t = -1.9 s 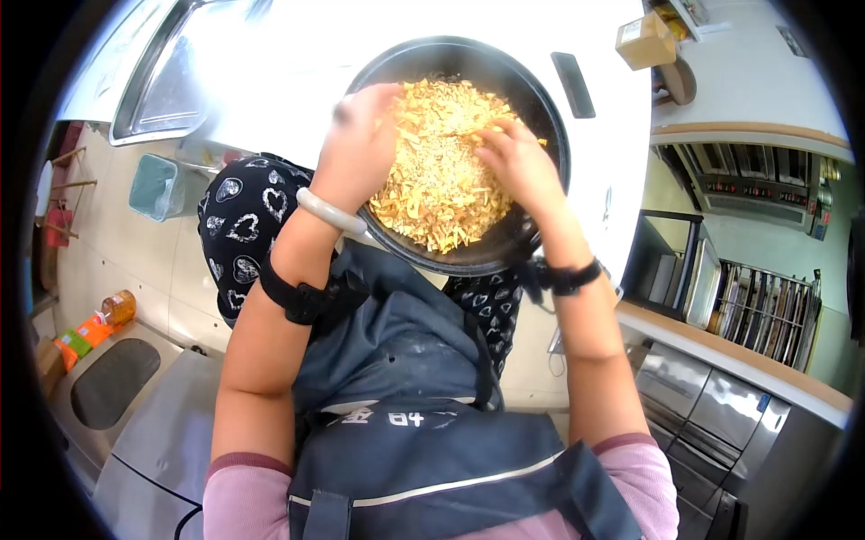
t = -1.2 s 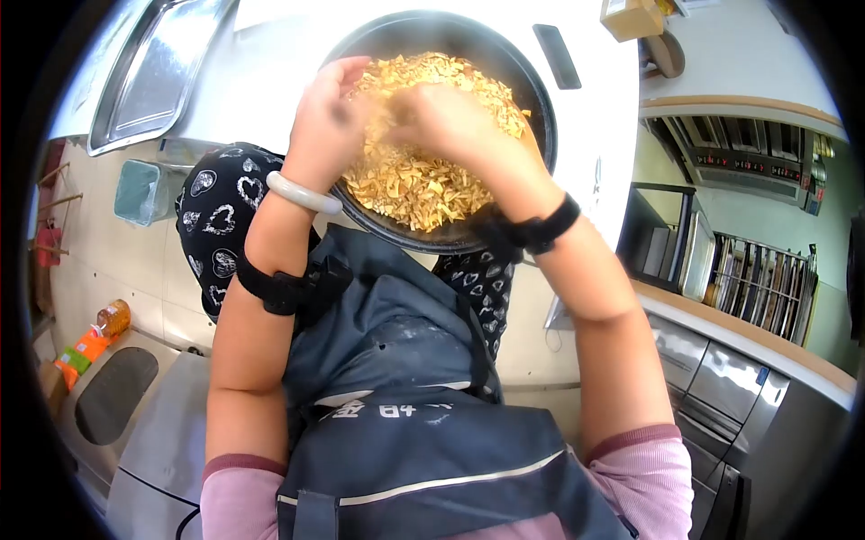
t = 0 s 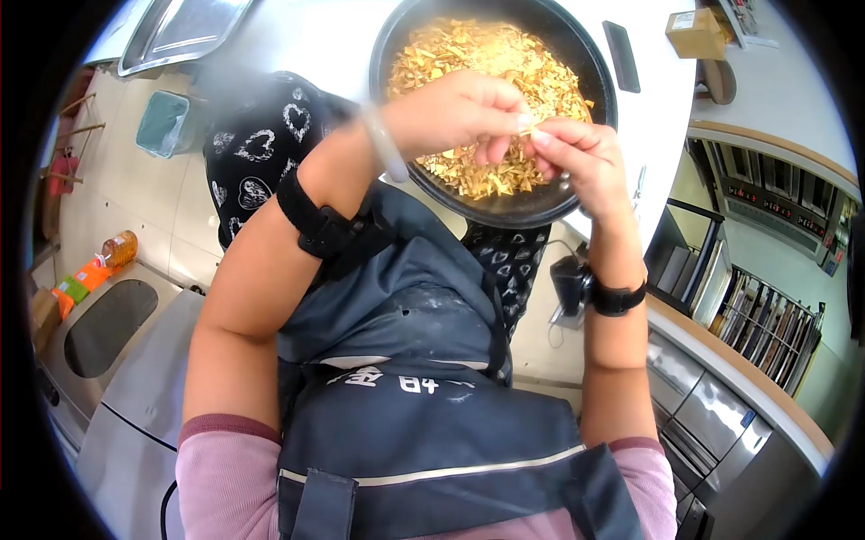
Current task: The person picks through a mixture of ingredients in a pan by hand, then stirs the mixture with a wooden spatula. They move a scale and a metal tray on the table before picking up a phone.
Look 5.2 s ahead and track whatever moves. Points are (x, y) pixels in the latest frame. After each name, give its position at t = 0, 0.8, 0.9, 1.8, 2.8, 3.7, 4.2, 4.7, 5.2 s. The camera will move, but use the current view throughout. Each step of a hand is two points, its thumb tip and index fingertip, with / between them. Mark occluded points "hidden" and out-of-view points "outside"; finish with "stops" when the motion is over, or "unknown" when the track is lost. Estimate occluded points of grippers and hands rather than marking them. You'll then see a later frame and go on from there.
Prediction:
yellow flaky ingredient mixture: (487, 105) (487, 105) (487, 105) (505, 106) (502, 82) (502, 82) (502, 82) (504, 109) (509, 108)
left hand: (527, 119)/(521, 137) (521, 136)/(524, 128) (522, 135)/(530, 128) (475, 102)/(469, 96) (511, 117)/(513, 98) (540, 118)/(539, 149) (502, 62)/(511, 50) (445, 143)/(461, 52) (507, 62)/(516, 23)
right hand: (533, 134)/(521, 140) (543, 126)/(551, 144) (545, 128)/(553, 145) (542, 130)/(541, 121) (529, 123)/(526, 109) (555, 131)/(542, 125) (575, 71)/(565, 74) (495, 184)/(543, 131) (544, 99)/(550, 85)

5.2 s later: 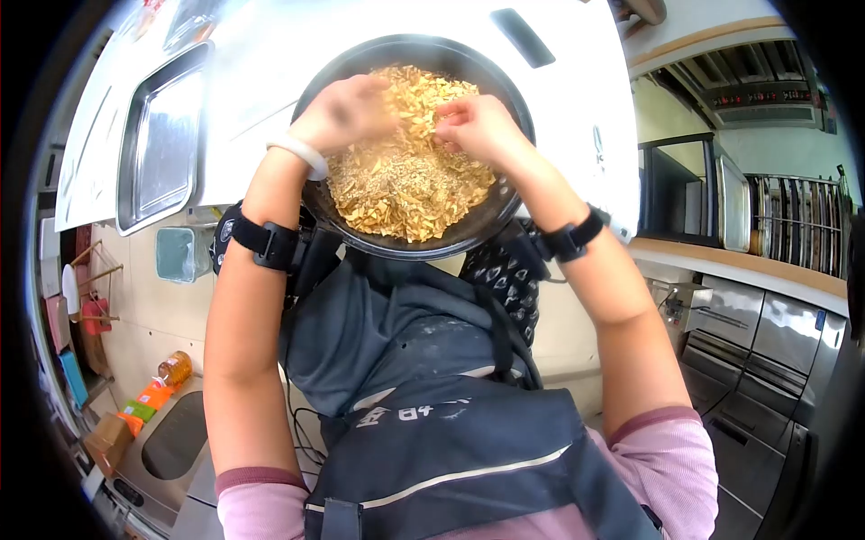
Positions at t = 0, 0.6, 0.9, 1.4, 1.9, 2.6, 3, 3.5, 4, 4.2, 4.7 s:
yellow flaky ingredient mixture: (411, 154) (404, 147) (402, 153) (402, 153) (402, 153) (402, 153) (398, 157) (396, 157) (396, 157) (406, 155) (399, 170)
left hand: (390, 118)/(385, 79) (358, 111)/(346, 112) (369, 103)/(364, 100) (418, 123)/(414, 121) (413, 114)/(407, 119) (382, 93)/(367, 89) (375, 102)/(372, 92) (403, 104)/(401, 100) (372, 85)/(374, 83) (384, 94)/(384, 88) (419, 143)/(420, 138)
right hand: (438, 129)/(444, 111) (413, 172)/(422, 169) (447, 134)/(446, 119) (425, 109)/(421, 105) (420, 103)/(422, 108) (414, 138)/(412, 125) (402, 144)/(408, 138) (414, 111)/(422, 120) (429, 196)/(430, 189) (416, 219)/(422, 207) (434, 145)/(440, 146)

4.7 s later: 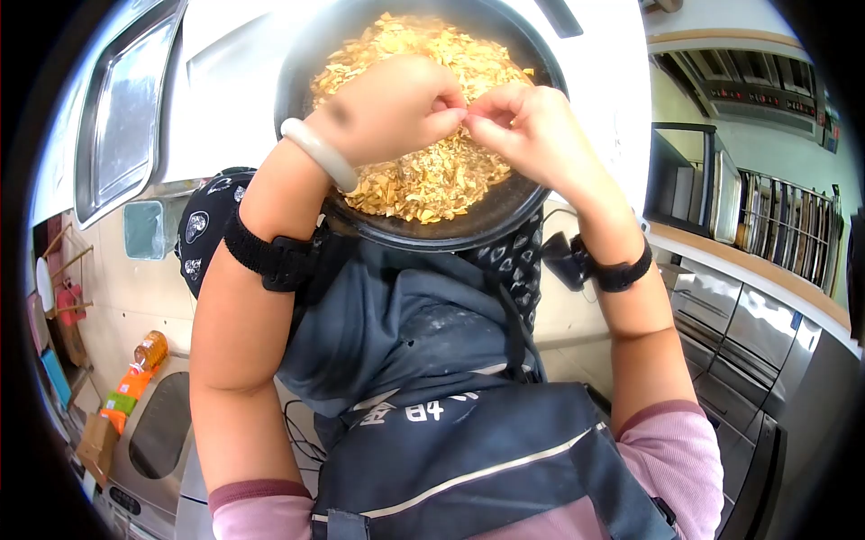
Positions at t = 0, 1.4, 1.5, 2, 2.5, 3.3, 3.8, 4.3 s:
yellow flaky ingredient mixture: (424, 146) (435, 120) (433, 120) (424, 105) (425, 78) stops
left hand: (455, 114)/(455, 107) (403, 60)/(391, 57) (407, 68)/(388, 71) (407, 191)/(409, 181) (445, 98)/(438, 91) (483, 99)/(483, 85) (492, 105)/(485, 129) (469, 135)/(477, 131)
right hand: (474, 119)/(477, 119) (489, 176)/(482, 167) (490, 176)/(482, 166) (473, 155)/(462, 145) (480, 118)/(467, 118) (497, 80)/(488, 89) (499, 122)/(490, 109) (498, 137)/(497, 148)

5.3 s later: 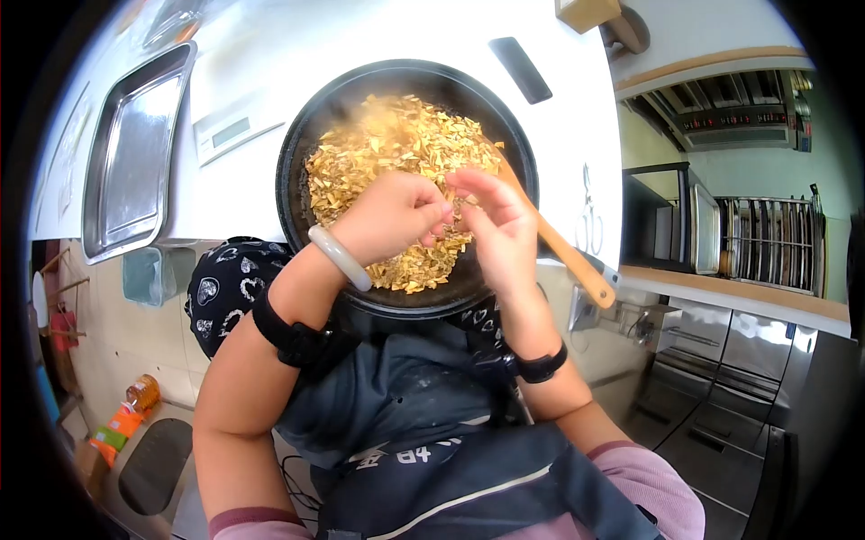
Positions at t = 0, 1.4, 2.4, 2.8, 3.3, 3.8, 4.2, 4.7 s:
left hand: (453, 203)/(448, 221) (414, 158)/(415, 146) (450, 170)/(451, 198) (462, 193)/(451, 221) (460, 223)/(443, 216) (443, 163)/(435, 193) (454, 229)/(443, 236) (461, 188)/(443, 207)
right hand: (464, 192)/(463, 165) (443, 161)/(431, 149) (475, 168)/(457, 169) (462, 210)/(461, 199) (483, 198)/(484, 224) (460, 179)/(461, 154) (468, 224)/(469, 218) (462, 208)/(467, 173)

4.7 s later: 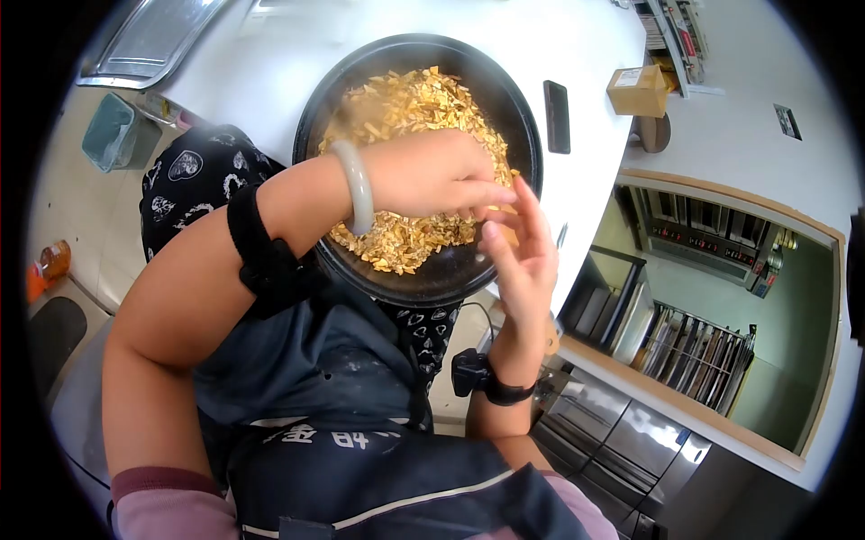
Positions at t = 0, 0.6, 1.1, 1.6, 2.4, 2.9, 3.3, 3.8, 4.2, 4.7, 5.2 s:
yellow flaky ingredient mixture: (414, 148) (414, 148) (414, 148) (414, 148) (413, 176) (410, 174) (420, 187) (441, 190) (441, 190) (441, 190) (451, 190)
left hand: (504, 197)/(472, 205) (506, 197)/(468, 226) (516, 188)/(480, 223) (478, 207)/(436, 224) (394, 100)/(415, 88) (391, 91)/(388, 58) (424, 148)/(435, 141) (404, 128)/(413, 128) (421, 158)/(435, 150) (439, 161)/(451, 155) (404, 182)/(416, 164)
right hand: (488, 214)/(505, 186) (492, 213)/(497, 194) (513, 192)/(503, 185) (530, 170)/(510, 165) (401, 174)/(400, 142) (432, 88)/(443, 61) (453, 182)/(453, 161) (478, 200)/(480, 181) (503, 204)/(504, 185) (473, 208)/(470, 196) (427, 219)/(443, 198)

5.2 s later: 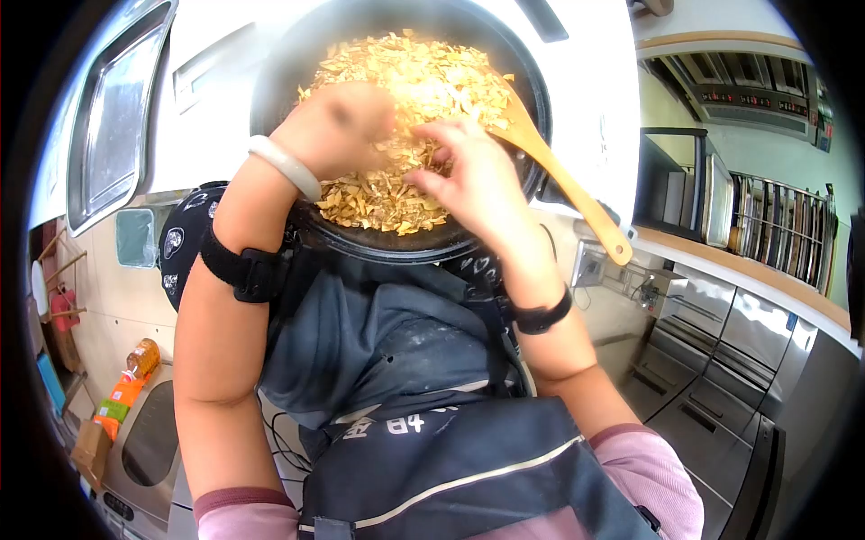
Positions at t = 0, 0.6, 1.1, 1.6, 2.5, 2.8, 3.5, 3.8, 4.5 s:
left hand: (375, 143)/(376, 121) (416, 125)/(413, 112) (423, 128)/(415, 123) (406, 109)/(408, 96) (442, 139)/(438, 138) (420, 116)/(425, 104) (431, 132)/(419, 132) (446, 124)/(436, 134) (462, 118)/(454, 136)
right hand: (416, 167)/(423, 139) (452, 138)/(450, 134) (445, 135)/(445, 133) (449, 179)/(460, 157) (467, 139)/(462, 137) (443, 183)/(458, 168) (449, 145)/(451, 134) (449, 132)/(450, 122) (466, 125)/(469, 121)

